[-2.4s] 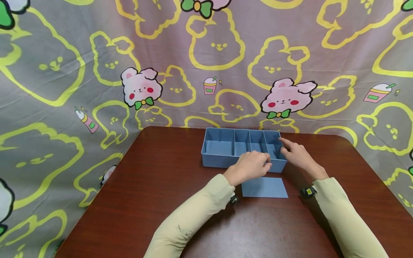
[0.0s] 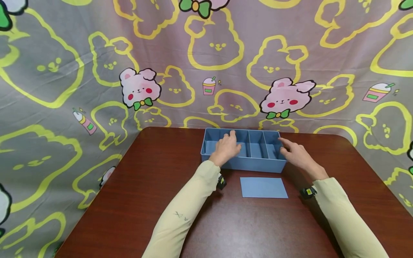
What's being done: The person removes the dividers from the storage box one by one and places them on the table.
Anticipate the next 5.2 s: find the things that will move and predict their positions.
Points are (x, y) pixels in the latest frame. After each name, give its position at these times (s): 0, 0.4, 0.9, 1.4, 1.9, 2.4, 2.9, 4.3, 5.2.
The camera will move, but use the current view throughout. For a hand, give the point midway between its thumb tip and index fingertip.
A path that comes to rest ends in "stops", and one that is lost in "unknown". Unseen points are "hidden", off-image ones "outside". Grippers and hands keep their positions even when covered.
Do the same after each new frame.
left hand: (238, 138) (237, 139) (237, 143) (235, 148) (235, 151) (234, 150) (234, 149) (235, 146) (235, 141)

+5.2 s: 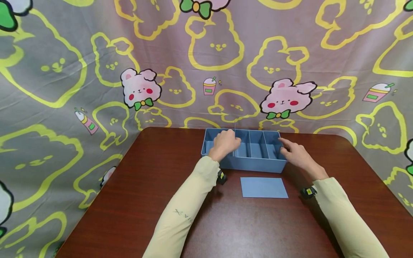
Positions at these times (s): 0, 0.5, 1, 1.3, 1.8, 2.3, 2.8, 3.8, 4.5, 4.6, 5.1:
blue plastic divider: (235, 136) (234, 134) (235, 130) (237, 132) (238, 139) (239, 144) (239, 152) (234, 168) (226, 175) (225, 175) (220, 177)
left hand: (234, 142) (234, 139) (235, 135) (234, 135) (233, 140) (231, 145) (230, 150) (231, 159) (226, 165) (225, 165) (220, 168)

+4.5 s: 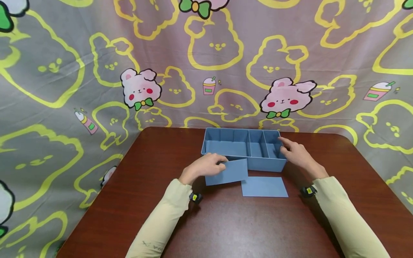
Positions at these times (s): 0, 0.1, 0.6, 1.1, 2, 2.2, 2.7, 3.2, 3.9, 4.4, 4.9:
blue plastic divider: (226, 173) (226, 173) (220, 176) (219, 182) (216, 186) (216, 187) (219, 189) stops
left hand: (226, 164) (225, 164) (220, 167) (218, 173) (218, 177) (219, 174) (224, 166) (232, 157) (242, 144) (246, 141) (249, 139)

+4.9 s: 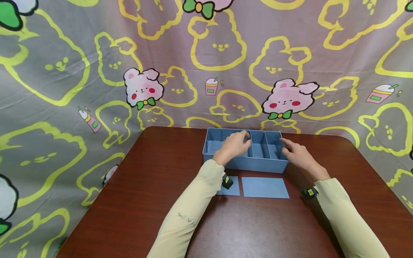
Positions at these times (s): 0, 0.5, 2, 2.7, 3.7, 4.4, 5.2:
blue plastic divider: (251, 143) (251, 143) (251, 143) (251, 143) (251, 142) (253, 139) (252, 134)
left hand: (251, 139) (250, 139) (254, 151) (252, 153) (252, 150) (252, 146) (250, 139)

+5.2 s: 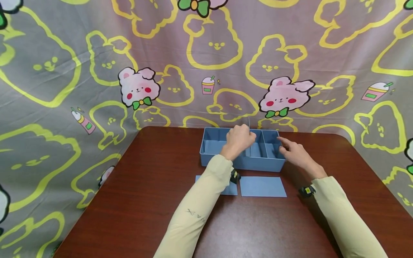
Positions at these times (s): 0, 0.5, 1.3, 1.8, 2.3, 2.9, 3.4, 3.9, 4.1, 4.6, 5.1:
blue plastic divider: (249, 133) (243, 133) (231, 130) (224, 129) (216, 131) (205, 130) (199, 132) (190, 133) (189, 134) (187, 140) (184, 145)
left hand: (247, 138) (241, 134) (228, 129) (219, 128) (211, 130) (199, 132) (193, 133) (183, 134) (183, 135) (181, 140) (177, 143)

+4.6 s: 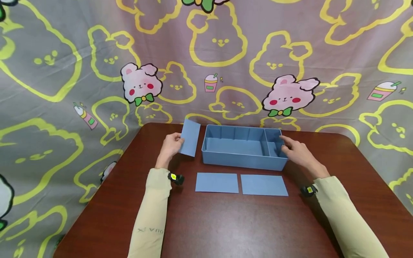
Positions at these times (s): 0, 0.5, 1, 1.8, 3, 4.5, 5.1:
blue plastic divider: (189, 138) (185, 142) (186, 145) (185, 150) stops
left hand: (183, 137) (179, 140) (180, 142) (177, 147) (184, 136) (233, 133) (247, 131)

